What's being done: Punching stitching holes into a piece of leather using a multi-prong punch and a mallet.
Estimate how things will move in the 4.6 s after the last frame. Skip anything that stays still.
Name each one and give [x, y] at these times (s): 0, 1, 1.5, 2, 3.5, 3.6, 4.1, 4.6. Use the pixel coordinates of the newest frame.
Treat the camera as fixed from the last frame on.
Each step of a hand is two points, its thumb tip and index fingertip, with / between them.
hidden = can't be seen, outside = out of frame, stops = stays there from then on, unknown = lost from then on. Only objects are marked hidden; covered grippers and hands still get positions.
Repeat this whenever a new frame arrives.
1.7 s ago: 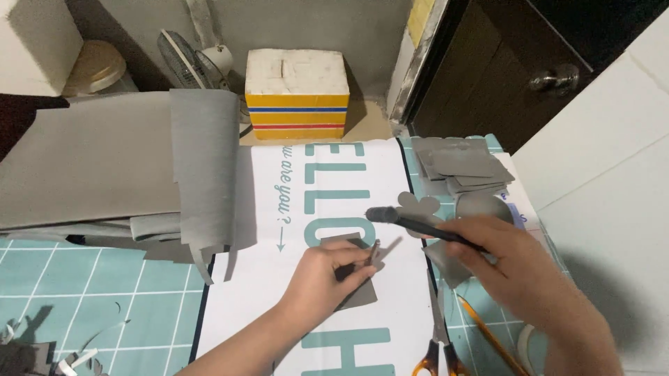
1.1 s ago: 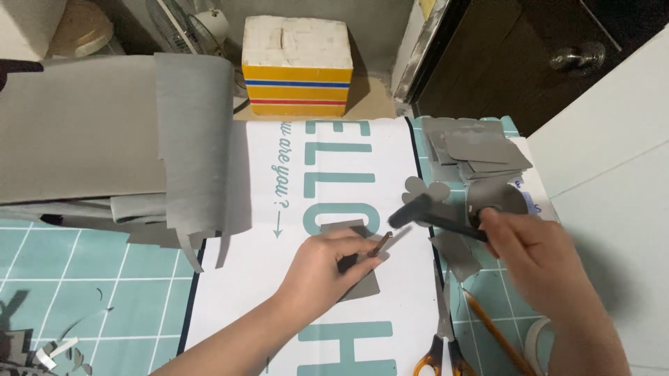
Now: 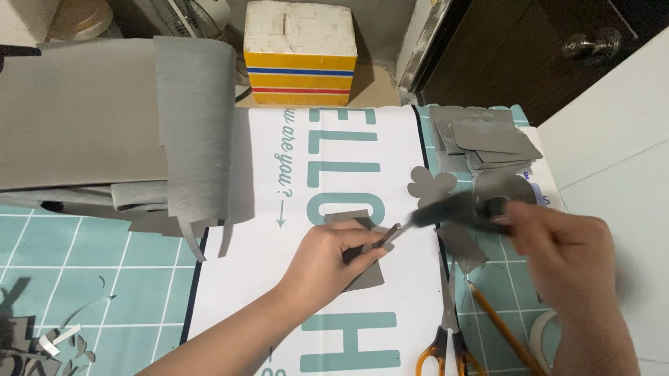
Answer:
black hammer: [468, 217] [508, 208] [454, 228] [453, 227] [456, 218] [507, 214] [461, 219] [511, 208]
right hand: [513, 209]/[518, 250] [533, 210]/[526, 253] [502, 220]/[512, 262] [517, 207]/[507, 233] [496, 207]/[494, 237] [500, 211]/[487, 231] [489, 202]/[485, 229] [500, 206]/[491, 219]

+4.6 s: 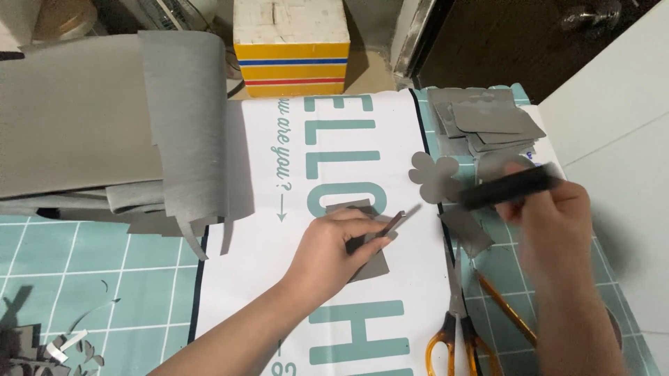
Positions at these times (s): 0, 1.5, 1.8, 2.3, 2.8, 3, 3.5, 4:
black hammer: [515, 190] [460, 241] [463, 237] [485, 227] [455, 230] [458, 232] [504, 233] [539, 232]
right hand: [503, 189]/[495, 203] [492, 287]/[481, 239] [503, 289]/[494, 248] [520, 288]/[517, 248] [508, 286]/[497, 249] [502, 287]/[493, 250] [525, 290]/[526, 259] [530, 300]/[527, 269]

